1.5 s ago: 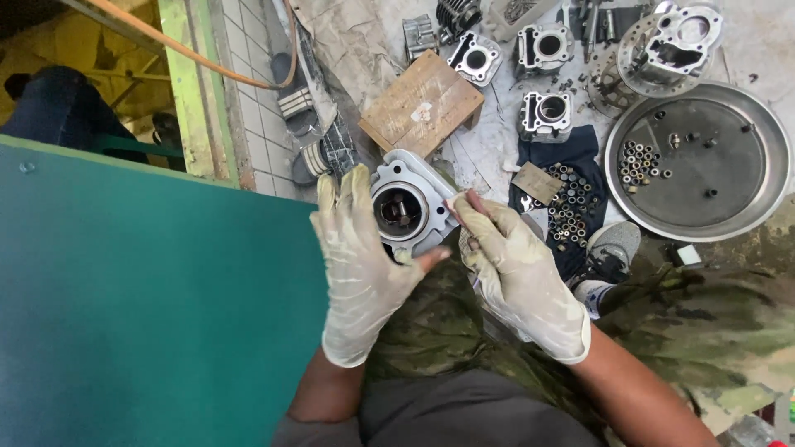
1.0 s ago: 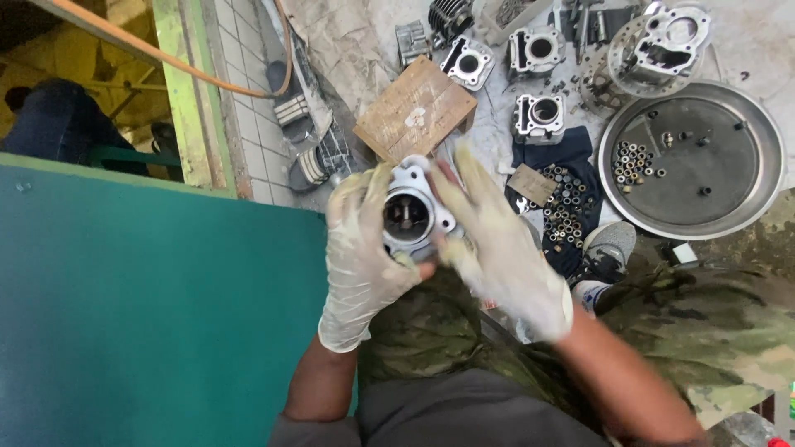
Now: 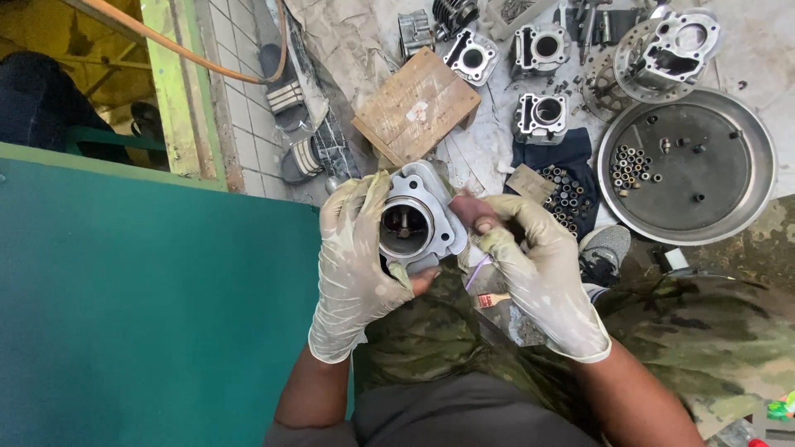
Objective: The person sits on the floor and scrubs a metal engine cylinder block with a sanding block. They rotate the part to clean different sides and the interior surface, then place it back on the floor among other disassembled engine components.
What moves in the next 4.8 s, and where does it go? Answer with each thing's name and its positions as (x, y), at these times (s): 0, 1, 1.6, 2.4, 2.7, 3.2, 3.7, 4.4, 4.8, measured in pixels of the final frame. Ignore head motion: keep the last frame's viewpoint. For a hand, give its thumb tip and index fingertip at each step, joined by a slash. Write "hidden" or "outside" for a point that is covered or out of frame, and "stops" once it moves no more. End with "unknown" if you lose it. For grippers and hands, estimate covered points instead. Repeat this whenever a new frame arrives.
reddish-brown sanding block: (473, 212) (440, 175) (455, 213) (454, 212) (420, 152) (432, 181) (431, 171) (462, 219) (455, 207)
left hand: (440, 267)/(384, 180) (434, 265)/(386, 178) (434, 271)/(387, 175) (433, 269)/(388, 175) (433, 268)/(388, 176) (430, 274)/(386, 180) (423, 289)/(393, 186) (438, 254)/(363, 169) (463, 271)/(380, 165)
right hand: (478, 224)/(465, 211) (448, 187)/(447, 205) (457, 215)/(454, 231) (454, 215)/(450, 235) (427, 165)/(430, 186) (436, 190)/(434, 200) (432, 183)/(429, 182) (465, 220)/(458, 215) (472, 222)/(459, 209)

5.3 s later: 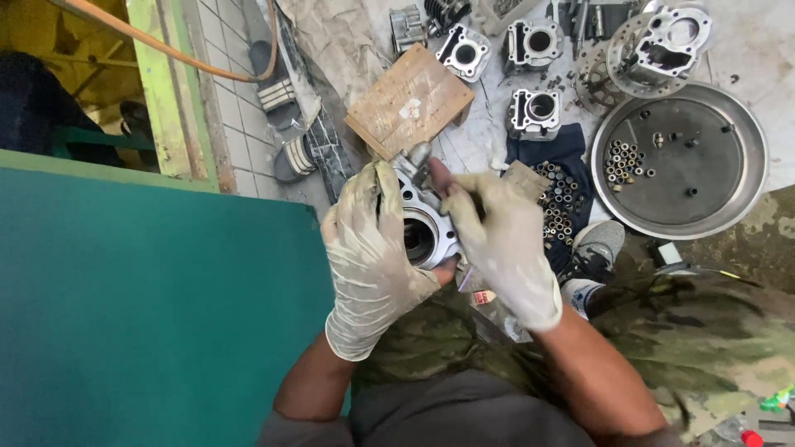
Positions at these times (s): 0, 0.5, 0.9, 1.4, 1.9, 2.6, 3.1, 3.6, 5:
reddish-brown sanding block: (441, 178) (455, 198) (491, 224) (496, 219) (463, 229) (471, 221) (462, 226) (468, 226) (456, 230)
left hand: (459, 257)/(384, 169) (460, 257)/(383, 168) (461, 257)/(380, 162) (451, 255)/(370, 157) (452, 252)/(367, 157) (454, 254)/(375, 156) (450, 262)/(376, 154) (457, 255)/(382, 161) (447, 263)/(370, 162)
right hand: (455, 195)/(447, 200) (468, 222)/(465, 212) (494, 246)/(480, 241) (498, 233)/(490, 225) (486, 248)/(472, 228) (481, 253)/(461, 223) (462, 241)/(458, 231) (467, 229)/(464, 225) (455, 230)/(452, 239)

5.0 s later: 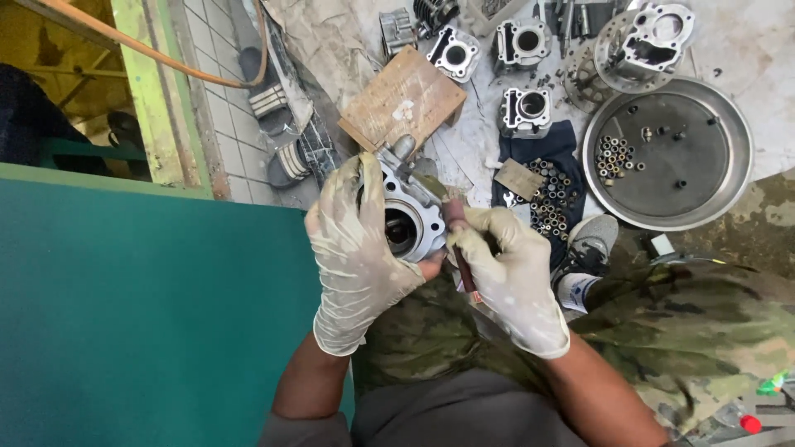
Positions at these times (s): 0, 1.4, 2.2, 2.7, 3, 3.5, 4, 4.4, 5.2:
silver engine cylinder block: (402, 214) (407, 219) (404, 210) (402, 207) (405, 217) (415, 226) (397, 231) (398, 230) (401, 238)
reddish-brown sanding block: (456, 223) (485, 151) (496, 241) (451, 210) (454, 217) (462, 193) (429, 215) (430, 214) (433, 240)
left hand: (449, 256)/(368, 157) (450, 254)/(368, 165) (451, 245)/(368, 161) (448, 244)/(369, 157) (448, 251)/(370, 164) (447, 273)/(389, 167) (433, 292)/(393, 166) (432, 272)/(406, 168) (432, 292)/(411, 175)
right hand: (455, 224)/(453, 233) (482, 163)/(478, 166) (489, 248)/(493, 236) (457, 219)/(454, 205) (455, 228)/(449, 224) (470, 204)/(457, 191) (458, 212)/(429, 196) (457, 214)/(430, 206) (462, 218)/(432, 225)

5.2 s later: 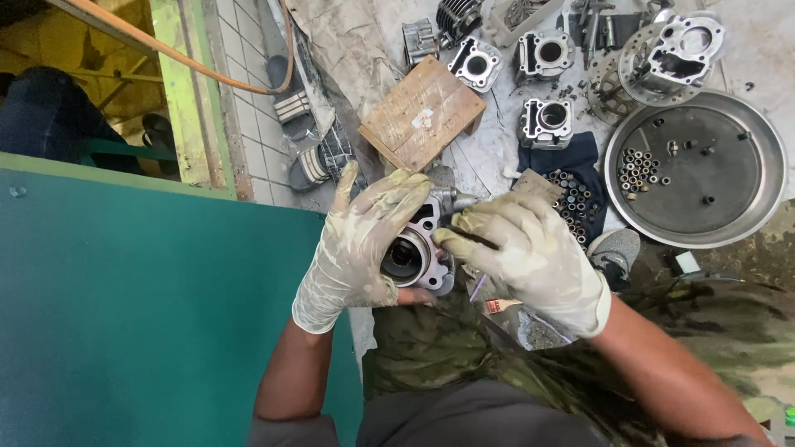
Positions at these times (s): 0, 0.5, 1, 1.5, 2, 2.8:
silver engine cylinder block: (412, 246) (412, 248) (413, 249) (423, 249) (419, 254) (395, 246)
reddish-brown sanding block: (445, 250) (449, 252) (454, 258) (440, 226) (444, 265) hidden
left hand: (442, 301)/(425, 185) (441, 296)/(425, 187) (443, 295)/(420, 186) (455, 292)/(426, 187) (449, 300)/(421, 188) (425, 261)/(369, 182)
right hand: (474, 229)/(444, 235) (472, 233)/(445, 240) (472, 263)/(461, 244) (456, 239)/(446, 223) (462, 269)/(446, 257) (553, 243)/(557, 242)

